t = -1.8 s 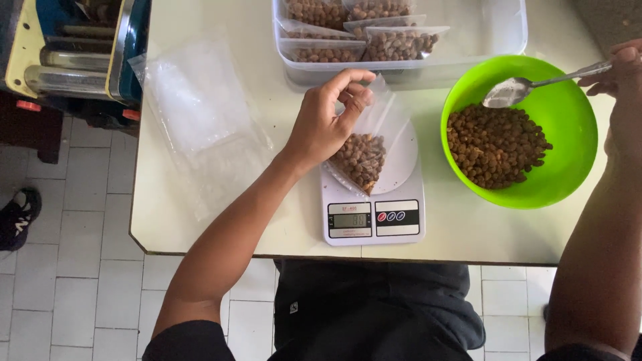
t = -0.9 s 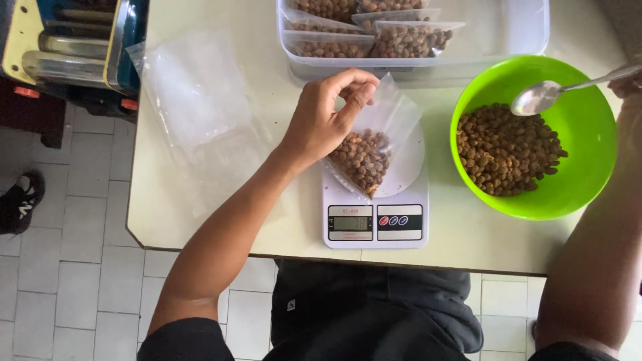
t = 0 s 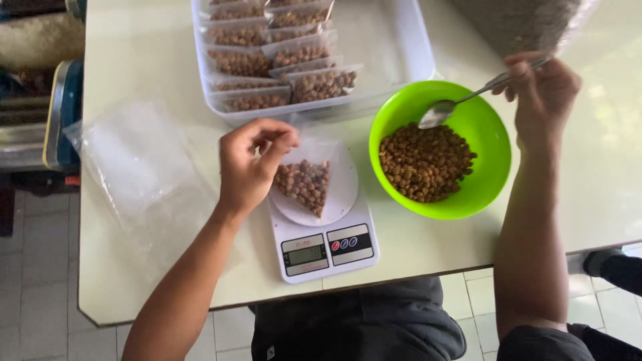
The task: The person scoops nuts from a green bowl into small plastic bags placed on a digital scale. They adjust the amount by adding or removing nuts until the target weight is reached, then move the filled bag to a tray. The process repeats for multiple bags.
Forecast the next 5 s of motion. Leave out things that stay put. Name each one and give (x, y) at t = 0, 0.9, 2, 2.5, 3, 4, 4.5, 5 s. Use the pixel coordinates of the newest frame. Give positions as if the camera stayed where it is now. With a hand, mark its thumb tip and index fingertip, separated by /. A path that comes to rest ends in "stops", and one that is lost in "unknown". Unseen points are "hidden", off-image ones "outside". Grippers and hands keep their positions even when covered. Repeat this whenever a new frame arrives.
metal spoon: (465, 98) (430, 100) (437, 116) (446, 104) (444, 111) (449, 105) (452, 93) (353, 126)
small clear plastic bag of nuts: (306, 172) (311, 161) (302, 154) (305, 156) (307, 156) (306, 161) (316, 169) (305, 183)
left hand: (294, 132)/(295, 136) (277, 156)/(277, 153) (263, 156)/(255, 156) (265, 159)/(257, 160) (267, 158)/(259, 158) (270, 179)/(272, 174) (287, 186)/(291, 185) (284, 186)/(287, 181)
right hand: (515, 61)/(508, 62) (452, 66)/(450, 75) (452, 81)/(450, 90) (459, 72)/(460, 84) (459, 73)/(460, 85) (478, 52)/(477, 66) (504, 5)/(488, 21) (379, 23)/(375, 44)

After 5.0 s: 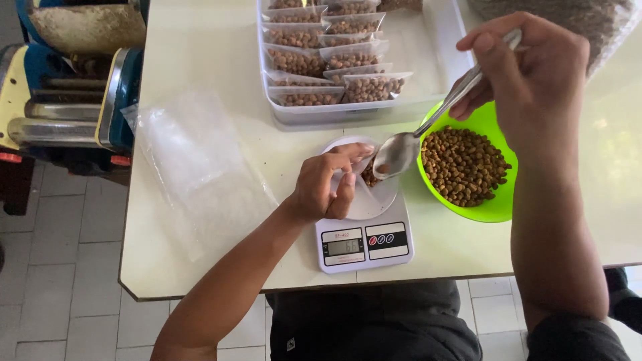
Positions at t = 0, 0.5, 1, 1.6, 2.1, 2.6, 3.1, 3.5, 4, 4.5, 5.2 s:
metal spoon: (429, 122) (519, 100) (482, 116) (481, 130) (483, 136) (486, 131) (483, 131) (495, 126) (453, 114) (480, 114) (477, 134)
right hand: (475, 31)/(462, 49) (596, 81)/(571, 83) (516, 83)/(509, 95) (500, 87)/(499, 104) (497, 120)/(486, 120) (503, 113)/(497, 117) (501, 112)/(496, 116) (517, 97)/(512, 98) (475, 73)/(492, 58) (570, 109)/(537, 109) (497, 116)/(503, 113)

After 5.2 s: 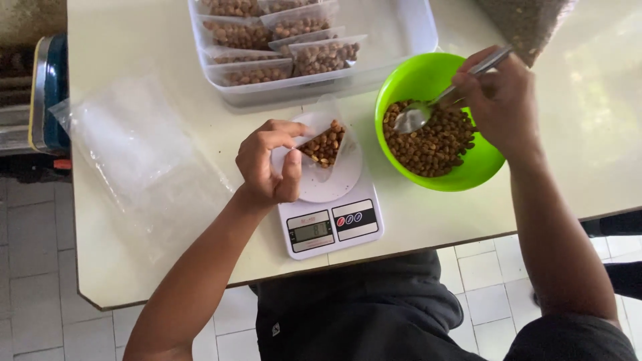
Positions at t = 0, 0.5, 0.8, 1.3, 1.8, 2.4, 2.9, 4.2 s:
metal spoon: (439, 98) (446, 100) (463, 78) (347, 101) (405, 66) (369, 92) (381, 101) (399, 104)
small clear plastic bag of nuts: (324, 143) (322, 144) (322, 146) (322, 152) (320, 143) (299, 160) (310, 143) (318, 130)
left hand: (294, 151)/(293, 146) (294, 152)/(292, 147) (293, 151)/(295, 146) (290, 151)/(293, 149) (307, 146)/(299, 122) (272, 107)/(283, 112) (254, 134)/(261, 126) (308, 128)/(305, 121)
right hand: (458, 76)/(464, 72) (463, 73)/(469, 71) (486, 42)/(497, 40) (373, 77)/(355, 98) (411, 83)/(397, 97) (343, 156)/(350, 138) (323, 131)/(336, 106) (353, 126)/(362, 122)

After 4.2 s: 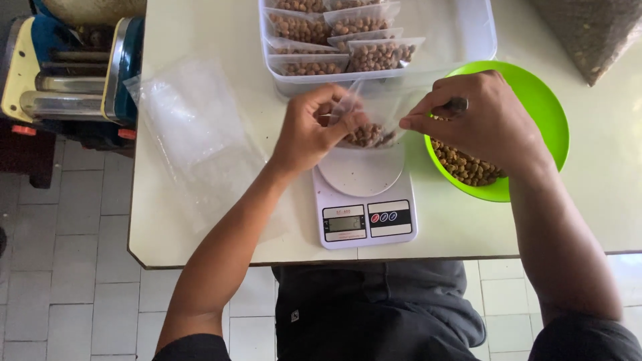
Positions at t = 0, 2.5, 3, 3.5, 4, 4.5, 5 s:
metal spoon: (454, 104) (542, 71) (544, 88) (538, 89) (531, 90) (522, 73) (520, 67)
small clear plastic bag of nuts: (371, 122) (356, 145) (356, 145) (356, 145) (356, 145) (359, 139) (383, 109)
left hand: (364, 118)/(359, 112) (315, 81)/(315, 115) (318, 76)/(314, 114) (324, 80)/(309, 120) (326, 85)/(317, 120) (345, 103)/(329, 121) (349, 125)/(353, 121)
right hand: (404, 122)/(414, 119) (557, 73)/(563, 72) (585, 78)/(574, 69) (582, 73)/(578, 77) (578, 76)/(571, 88) (568, 67)/(572, 50) (537, 39)/(522, 57)

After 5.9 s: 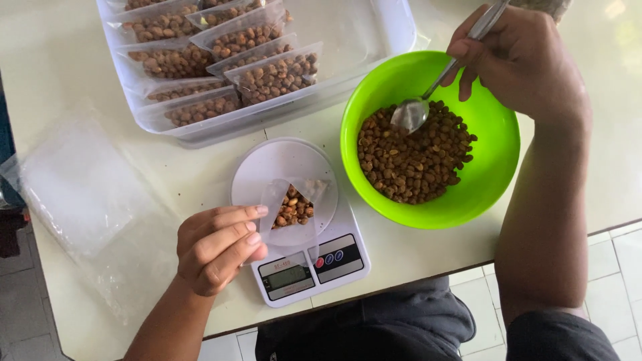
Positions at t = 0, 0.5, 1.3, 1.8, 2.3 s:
metal spoon: (439, 80) (423, 99) (456, 84) (318, 162) (470, 111)
small clear plastic bag of nuts: (293, 208) (292, 209) (286, 211) (277, 219) (284, 215)
left hand: (264, 246)/(252, 238) (261, 250)/(253, 240) (259, 263)/(253, 241) (249, 251)/(254, 230) (253, 255)/(254, 232)
right hand: (454, 48)/(458, 52) (430, 75)/(433, 85) (491, 12)/(489, 19) (328, 94)/(329, 85) (538, 60)/(492, 104)

